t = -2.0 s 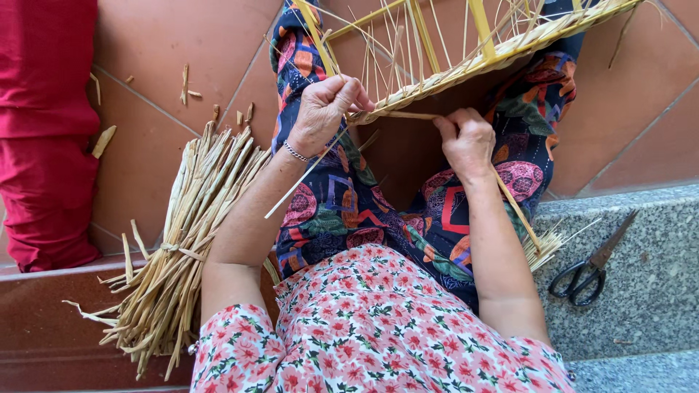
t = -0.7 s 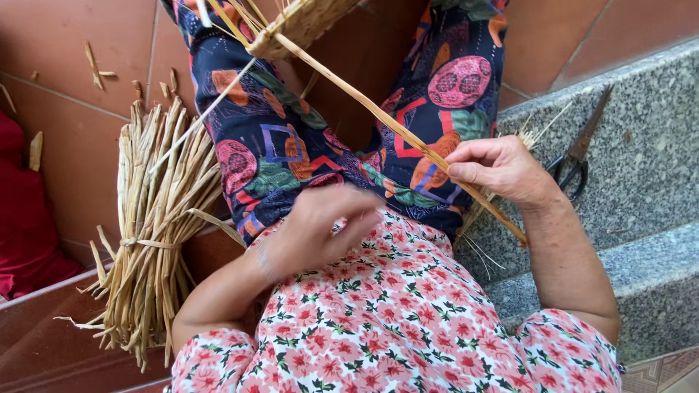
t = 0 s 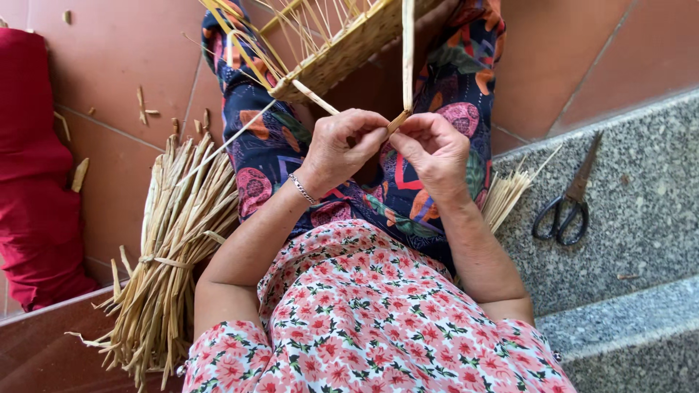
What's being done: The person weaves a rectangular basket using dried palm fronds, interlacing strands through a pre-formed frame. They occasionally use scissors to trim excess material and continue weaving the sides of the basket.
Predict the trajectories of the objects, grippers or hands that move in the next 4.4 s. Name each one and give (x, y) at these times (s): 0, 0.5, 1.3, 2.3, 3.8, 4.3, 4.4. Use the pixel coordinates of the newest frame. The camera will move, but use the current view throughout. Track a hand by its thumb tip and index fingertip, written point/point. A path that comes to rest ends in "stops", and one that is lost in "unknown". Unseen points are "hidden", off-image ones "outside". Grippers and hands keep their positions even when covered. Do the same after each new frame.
long pale dried frond strand: (400, 118) (389, 122) (371, 126) (389, 128) (494, 115) (391, 147) (398, 145)
thin tan split frond strand: hidden hidden hidden hidden (299, 228) (276, 212) (276, 212)
left hand: (383, 131)/(384, 122) (377, 131)/(375, 127) (360, 137)/(361, 127) (310, 106)/(304, 106) (304, 242)/(314, 222) (255, 57)/(256, 38) (269, 56)/(270, 41)
right hand: (395, 135)/(402, 122) (390, 134)/(409, 120) (374, 143)/(378, 101) (410, 135)/(428, 126) (551, 132)/(545, 92) (369, 110)/(373, 131) (394, 105)/(385, 125)

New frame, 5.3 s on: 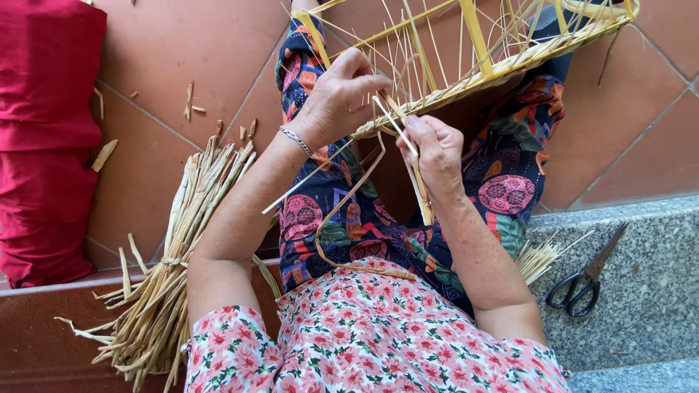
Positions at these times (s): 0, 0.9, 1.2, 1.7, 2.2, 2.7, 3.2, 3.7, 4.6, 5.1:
woven basket with yellow frame: (459, 57) (458, 57) (458, 58) (460, 56) (461, 51) (456, 55) (457, 57) (457, 53) (463, 52) (478, 49)
long pale dried frond strand: (415, 169) (368, 127) (370, 131) (379, 119) (386, 144) (382, 134) (379, 131) (428, 132) (479, 207) (418, 186)
left hand: (374, 103)/(385, 84) (383, 118)/(381, 104) (380, 121)/(379, 111) (379, 123)/(386, 113) (381, 106)/(384, 99) (371, 162)/(362, 136) (357, 139)/(349, 136) (378, 130)/(379, 111) (362, 121)/(369, 117) (387, 122)/(392, 109)
right hand: (414, 121)/(405, 145) (389, 128)/(396, 127) (385, 127)/(393, 127) (383, 131)/(392, 127) (423, 192)/(421, 187) (386, 131)/(385, 125) (405, 124)/(409, 124) (450, 139)/(456, 141) (544, 184)/(531, 185) (419, 140)/(402, 167)

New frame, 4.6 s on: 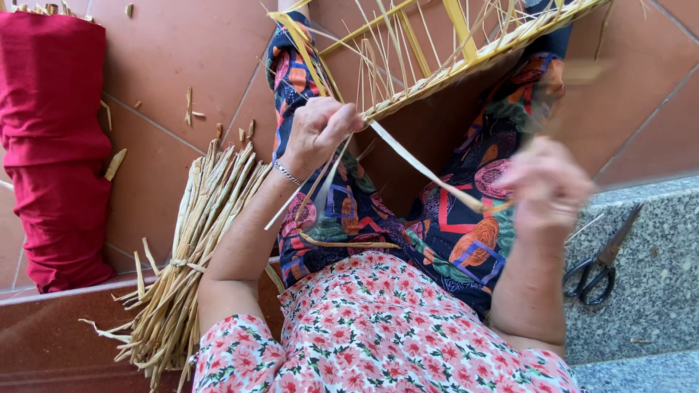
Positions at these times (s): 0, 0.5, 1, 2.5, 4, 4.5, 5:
long pale dried frond strand: (470, 202) (408, 184) (327, 126) (457, 128) (471, 213) (414, 153) (368, 111)
left hand: (349, 121)/(355, 117) (372, 121)/(374, 108) (371, 106)/(369, 96) (373, 109)/(380, 106) (353, 77)/(369, 86) (387, 115)/(369, 70) (375, 92)/(370, 87)
right hand: (535, 175)/(522, 177) (405, 137)/(391, 166) (387, 118)/(394, 119) (540, 156)/(548, 157) (482, 210)/(465, 193) (420, 169)/(421, 191) (402, 113)/(405, 112)

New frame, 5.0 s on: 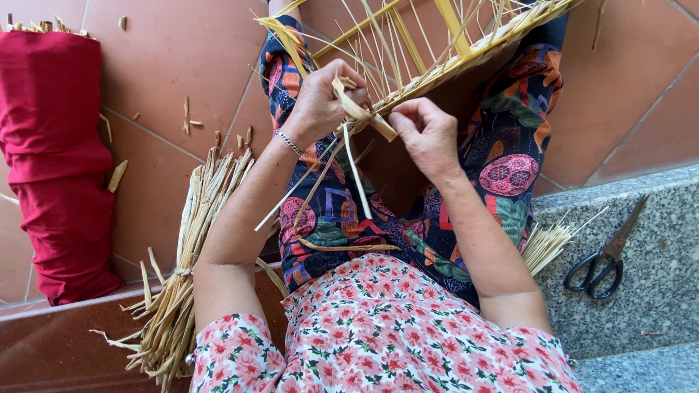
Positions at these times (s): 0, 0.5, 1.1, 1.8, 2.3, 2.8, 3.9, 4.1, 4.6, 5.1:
long pale dried frond strand: (360, 111) (399, 103) (386, 113) (391, 129) (432, 128) (513, 142) (387, 126) (386, 134) (383, 132) (379, 125)
left hand: (367, 92)/(361, 87) (374, 104)/(370, 98) (367, 89)/(375, 87) (370, 129)/(369, 96) (377, 116)/(371, 111) (363, 105)/(377, 94) (372, 101)/(371, 91) (379, 107)/(378, 98) (381, 110)/(381, 97) (379, 106)/(384, 101)
right hand: (395, 112)/(397, 111) (375, 114)/(389, 113) (398, 149)/(404, 147) (373, 140)/(377, 138) (460, 123)/(461, 123) (521, 136)/(507, 147) (394, 117)/(399, 117) (385, 118)/(394, 119) (381, 120)/(391, 118) (383, 118)/(392, 113)

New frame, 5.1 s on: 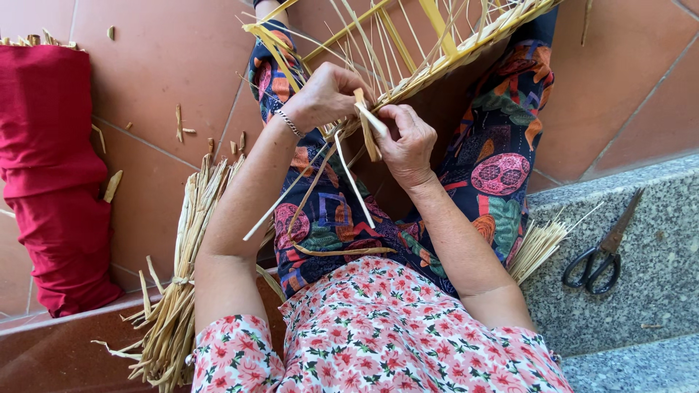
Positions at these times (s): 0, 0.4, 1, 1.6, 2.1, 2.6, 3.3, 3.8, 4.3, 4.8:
long pale dried frond strand: (369, 123) (407, 121) (433, 124) (425, 138) (482, 132) (394, 131) (373, 107) (399, 105) (376, 93) (455, 116)
left hand: (369, 105)/(374, 100) (364, 106)/(373, 95) (369, 118)/(362, 102) (369, 116)/(366, 111) (353, 96)/(368, 77) (357, 97)/(357, 78) (372, 84)/(370, 78) (382, 97)/(374, 87) (378, 98)/(383, 90) (383, 111)/(377, 103)
right hand: (373, 116)/(382, 111) (464, 139)/(471, 135) (406, 121)/(415, 110) (415, 132)/(423, 137) (505, 177)/(499, 141) (402, 149)/(407, 173) (394, 109)/(403, 107) (382, 103)/(399, 103) (406, 115)/(411, 118) (516, 133)/(525, 104)

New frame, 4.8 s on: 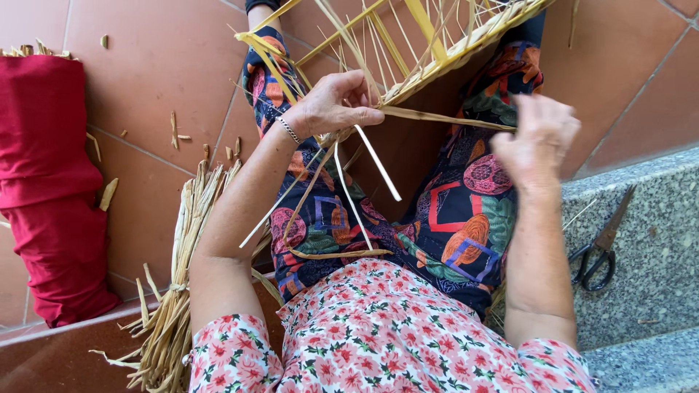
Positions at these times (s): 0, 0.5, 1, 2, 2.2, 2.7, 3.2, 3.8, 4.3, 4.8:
long pale dried frond strand: (448, 119) (444, 106) (432, 150) (365, 118) (367, 116) (386, 113) (382, 103) (453, 120) stops
left hand: (378, 114)/(371, 107) (362, 91)/(368, 101) (352, 97)/(363, 94) (362, 95)/(364, 83) (369, 102)/(366, 95) (371, 103)/(360, 93) (376, 106)/(373, 98) (371, 104)/(380, 102) (399, 85)/(394, 87) (377, 111)/(389, 76)
right hand: (508, 134)/(516, 105) (407, 102)/(425, 106) (448, 156)/(437, 142) (417, 107)/(414, 107) (393, 117)/(397, 112) (374, 113)/(389, 110) (388, 118)/(394, 115) (523, 128)/(528, 111) (410, 112)/(423, 110) (465, 127)/(450, 111)

